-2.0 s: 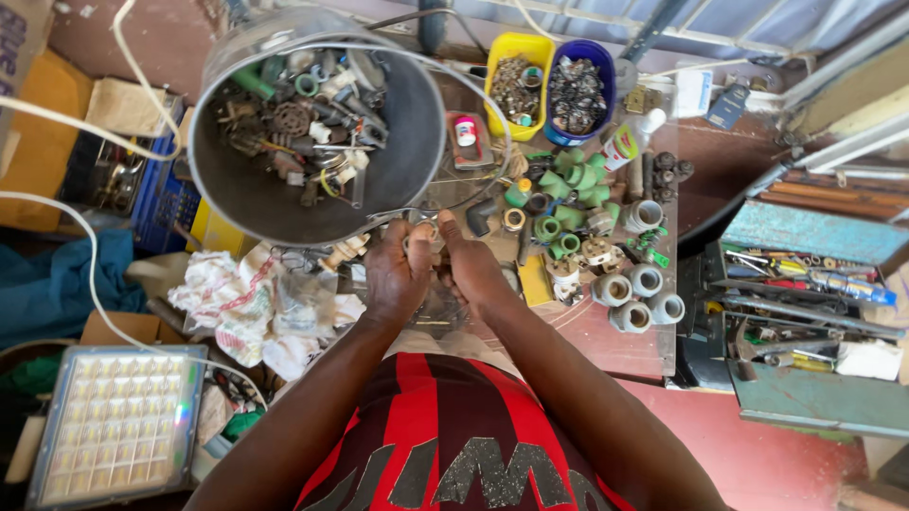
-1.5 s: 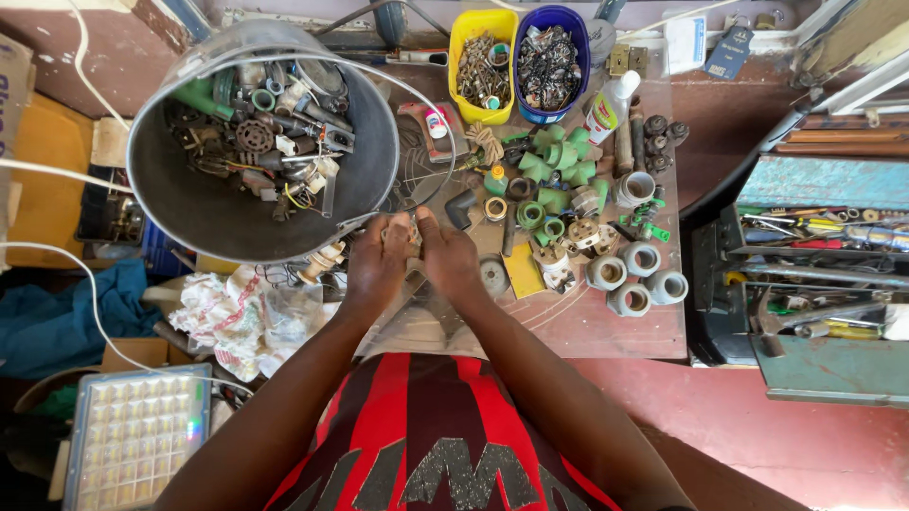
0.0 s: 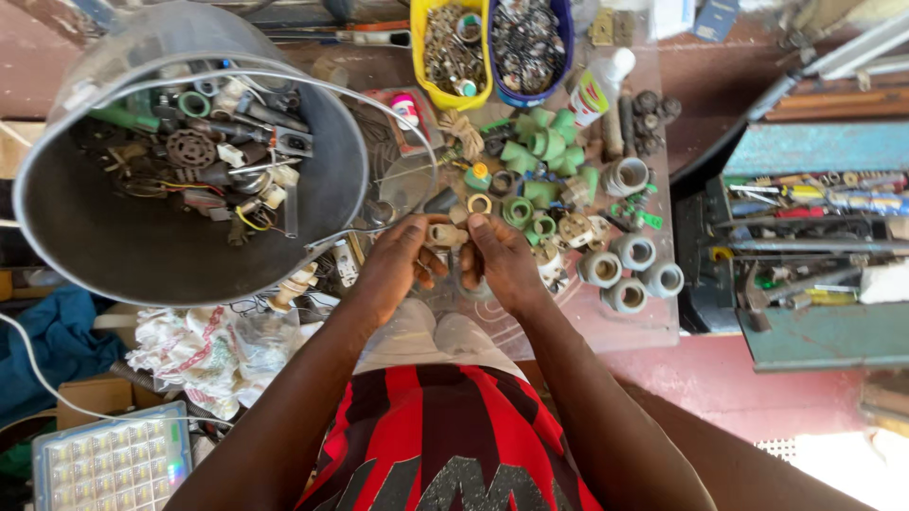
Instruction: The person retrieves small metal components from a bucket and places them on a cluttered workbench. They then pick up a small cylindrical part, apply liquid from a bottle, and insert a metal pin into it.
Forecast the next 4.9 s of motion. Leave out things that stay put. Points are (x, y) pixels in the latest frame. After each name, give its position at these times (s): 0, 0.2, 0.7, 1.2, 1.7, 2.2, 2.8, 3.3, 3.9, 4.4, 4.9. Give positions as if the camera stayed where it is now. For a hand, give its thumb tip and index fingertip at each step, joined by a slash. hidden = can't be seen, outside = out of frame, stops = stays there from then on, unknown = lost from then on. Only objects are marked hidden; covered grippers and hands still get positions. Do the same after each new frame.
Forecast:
small brass tap valve: (447, 237) (460, 234) (454, 247) (455, 252) (464, 256) (461, 257) (444, 259) (449, 252) (455, 255) (448, 261) (449, 253)
left hand: (419, 219)/(448, 224) (432, 225)/(456, 218) (434, 258)/(443, 218) (436, 263)/(448, 227) (451, 259)/(462, 234) (432, 248)/(457, 243) (423, 241)/(441, 248) (424, 239)/(442, 250) (460, 253)/(455, 255) (481, 258)/(463, 259) (472, 233)/(463, 258)
right hand: (478, 217)/(460, 237) (486, 210)/(467, 223) (489, 232)/(471, 230) (495, 238)/(474, 233) (526, 230)/(471, 243) (493, 216)/(496, 259) (499, 213)/(478, 259) (493, 221)/(471, 251) (484, 224)/(473, 264) (469, 232)/(466, 254) (487, 231)/(480, 260)

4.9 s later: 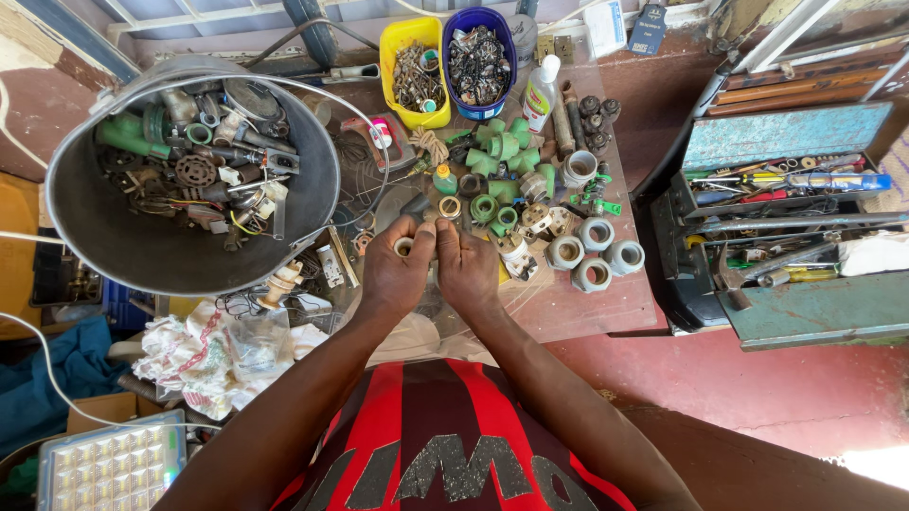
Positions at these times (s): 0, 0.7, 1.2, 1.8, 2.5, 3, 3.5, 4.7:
small brass tap valve: (409, 247) (420, 249) (413, 242) (404, 239) (371, 262) (377, 262) (372, 250) (372, 266)
clear bottle with white cap and green-red label: (540, 94) (540, 94) (540, 94) (540, 94) (577, 74) (485, 215) (471, 246) (454, 275)
left hand: (428, 227)/(423, 252) (443, 236)/(427, 235) (442, 223)/(435, 247) (430, 220)/(423, 246) (388, 260)/(402, 252) (360, 231)/(391, 238) (353, 235)/(379, 227) (353, 232)/(373, 245)
right hand: (441, 224)/(440, 254) (457, 203)/(444, 261) (448, 241)/(450, 228) (451, 202)/(448, 233) (571, 72)/(588, 82) (500, 192)/(490, 177) (469, 252)/(462, 231) (450, 283)/(445, 252)

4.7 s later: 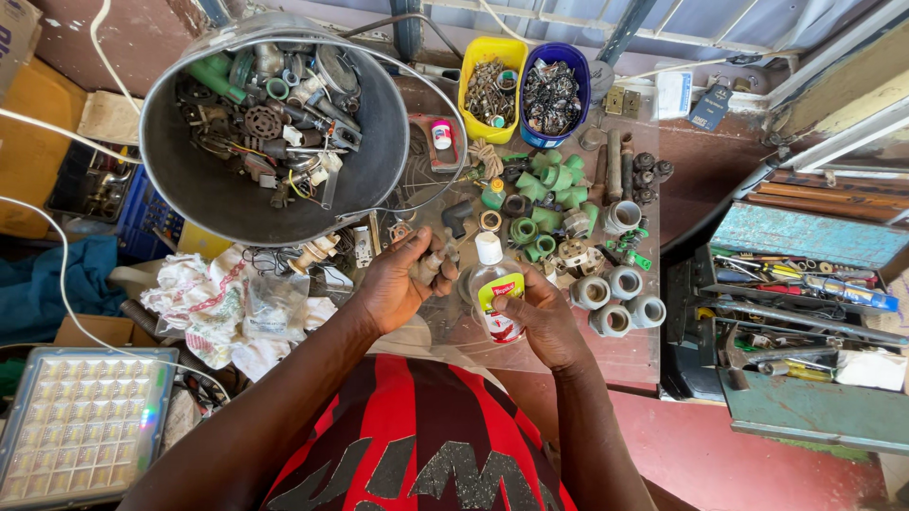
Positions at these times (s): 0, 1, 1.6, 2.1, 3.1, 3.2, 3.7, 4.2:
small brass tap valve: (429, 265) (415, 261) (441, 275) (557, 303) (495, 241) (483, 243) (446, 243) (458, 243)
clear bottle with white cap and green-red label: (496, 292) (458, 169) (458, 184) stops
left hand: (421, 229)/(435, 246) (424, 263)/(426, 250) (458, 276)/(463, 271) (561, 269)/(565, 297) (496, 222)/(487, 220) (486, 219)/(474, 215) (432, 208)/(427, 218) (449, 228)/(444, 230)
right hand: (498, 300)/(496, 268) (455, 184)/(475, 157) (533, 234)/(543, 205) (655, 286)/(656, 273) (504, 240)/(495, 270) (490, 243)/(479, 276) (450, 256)/(448, 278) (458, 250)/(452, 240)

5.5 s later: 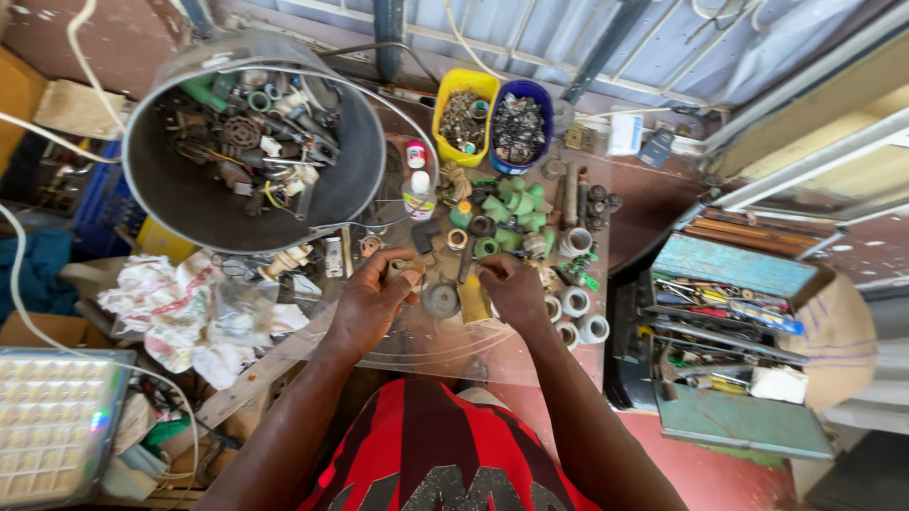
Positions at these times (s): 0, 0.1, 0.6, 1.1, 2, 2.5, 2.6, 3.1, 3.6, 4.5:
small brass tap valve: (405, 268) (397, 267) (349, 274) (315, 264) (392, 237) (334, 263) (329, 265) (322, 277) (312, 270) (354, 250)
clear bottle with white cap and green-red label: (419, 197) (419, 197) (417, 192) (471, 177) (459, 267) (412, 271) (409, 274) (413, 296) (401, 259) (433, 254)
left hand: (413, 273)/(414, 256) (408, 274)/(409, 257) (358, 275)/(365, 278) (327, 256)/(327, 256) (428, 242)/(418, 219) (368, 268)/(359, 230) (367, 269)/(357, 233) (360, 288)/(357, 265) (310, 257)/(311, 263) (365, 265)/(359, 235)
right hand: (480, 271)/(484, 261) (499, 264)/(504, 255) (415, 211)/(436, 187) (461, 174)/(480, 169) (452, 292)/(441, 263) (402, 294)/(391, 258) (399, 294)/(389, 260) (398, 311)/(387, 284) (388, 285)/(386, 254) (428, 268)/(433, 250)

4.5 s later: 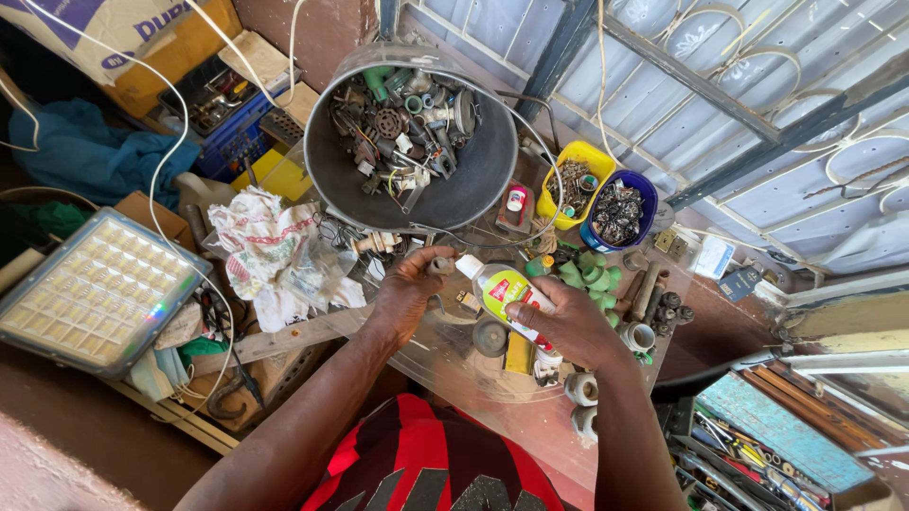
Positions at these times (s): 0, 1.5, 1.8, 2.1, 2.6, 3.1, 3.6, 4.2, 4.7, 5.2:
small brass tap valve: (442, 265) (458, 264) stops
clear bottle with white cap and green-red label: (510, 299) (524, 285) (527, 280) (529, 278) (533, 279) (536, 281) (537, 278) (526, 282) (529, 283) (535, 278)
left hand: (444, 283)/(451, 255) (464, 270)/(463, 254) (463, 271)/(461, 255) (468, 276)/(462, 256) stops
right hand: (510, 310)/(515, 296) (525, 294)/(536, 277) (527, 293)/(541, 274) (528, 290)/(544, 267) (533, 294)/(549, 272) (541, 294)/(548, 274) (539, 292)/(544, 277) (533, 297)/(543, 280) (536, 296)/(544, 272) (543, 294)/(548, 275)

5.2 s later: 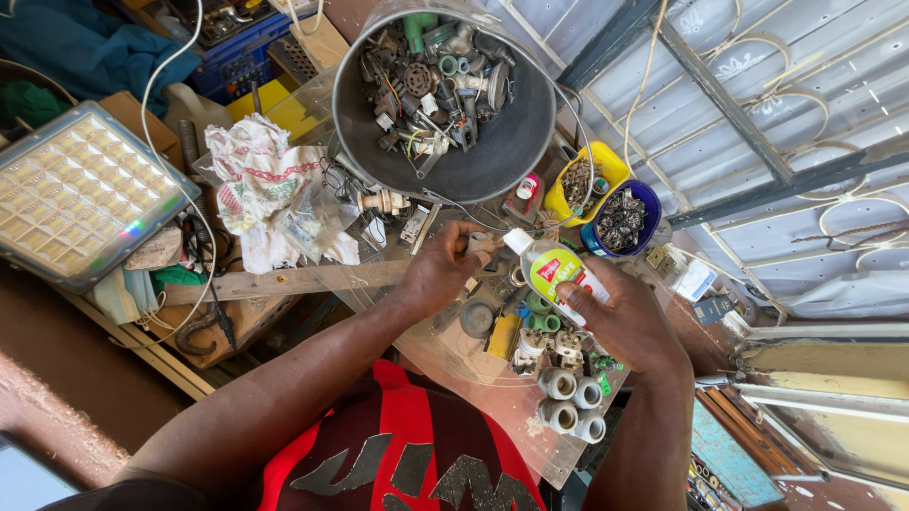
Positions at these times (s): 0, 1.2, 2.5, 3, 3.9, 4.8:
left hand: (484, 259)/(480, 238) (475, 232)/(485, 245) (481, 237)/(491, 255) (491, 240)/(487, 250) (481, 239)/(487, 252) (480, 240)/(488, 253)

